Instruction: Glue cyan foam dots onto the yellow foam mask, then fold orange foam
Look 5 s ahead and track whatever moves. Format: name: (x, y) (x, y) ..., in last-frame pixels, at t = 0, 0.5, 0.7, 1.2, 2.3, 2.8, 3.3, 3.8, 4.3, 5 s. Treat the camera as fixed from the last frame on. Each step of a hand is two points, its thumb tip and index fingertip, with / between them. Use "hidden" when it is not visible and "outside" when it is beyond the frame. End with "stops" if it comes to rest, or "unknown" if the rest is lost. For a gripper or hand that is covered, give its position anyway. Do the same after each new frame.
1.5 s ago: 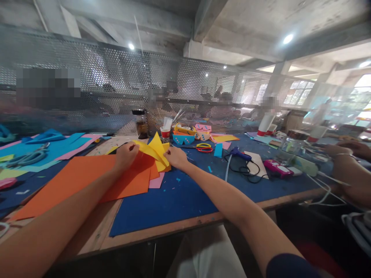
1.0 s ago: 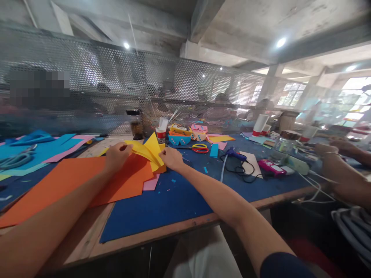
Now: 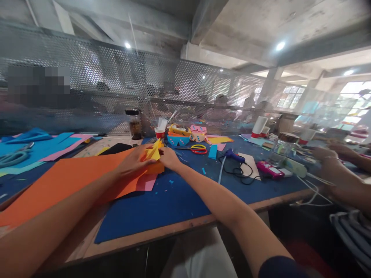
yellow foam sheet: (155, 152) (155, 154) (155, 153) (155, 153) (154, 160) (155, 153) (158, 155) (158, 156) (154, 153) (159, 159)
large orange foam sheet: (70, 180) (70, 180) (70, 180) (70, 180) (70, 182) (71, 181) (82, 178) (85, 178) (81, 179) (76, 179)
smaller orange foam sheet: hidden hidden hidden hidden hidden hidden hidden (140, 177) (134, 180) (140, 168)
left hand: (156, 159)/(154, 146) (157, 163)/(158, 146) (159, 162)/(158, 146) (155, 158)/(157, 152) (146, 147)/(148, 150) (144, 150)/(147, 147) (138, 187)/(136, 166) (137, 185)/(135, 173) (137, 184)/(136, 175) (125, 174)/(126, 172)
right hand: (155, 156)/(155, 155) (152, 153)/(154, 152) (154, 152)/(156, 150) (154, 152)/(156, 151) (160, 146)/(159, 144) (151, 165)/(149, 158) (151, 157)/(154, 155) (158, 155)/(160, 151) (154, 150)/(158, 147) (159, 149)/(156, 146)

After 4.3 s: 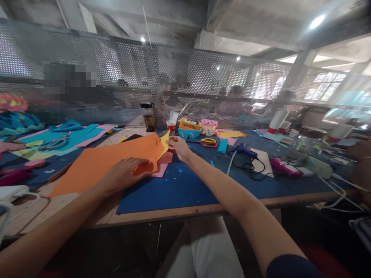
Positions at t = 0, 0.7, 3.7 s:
large orange foam sheet: (104, 162) (123, 158) (123, 158)
smaller orange foam sheet: (147, 167) (152, 156) (181, 174)
left hand: (150, 171)/(149, 163) (139, 160)/(140, 159) (177, 176)/(169, 183)
right hand: (164, 141)/(168, 138) (170, 140)/(167, 138) (222, 179)/(215, 172)

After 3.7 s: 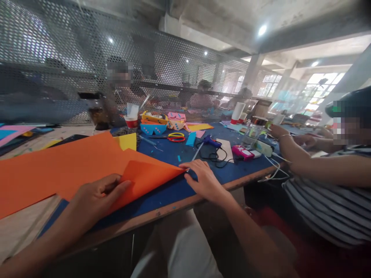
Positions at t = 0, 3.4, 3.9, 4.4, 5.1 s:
smaller orange foam sheet: (139, 178) (146, 174) stops

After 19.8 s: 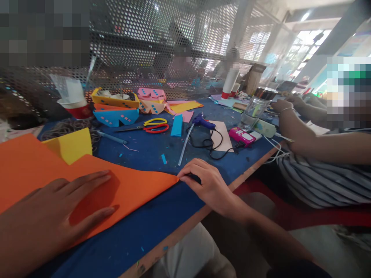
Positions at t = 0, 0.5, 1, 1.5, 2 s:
smaller orange foam sheet: (121, 189) (119, 190) (124, 190) (125, 193) (129, 191)
right hand: (181, 176)/(178, 180) (183, 177)/(179, 182) (188, 178)/(180, 184) stops

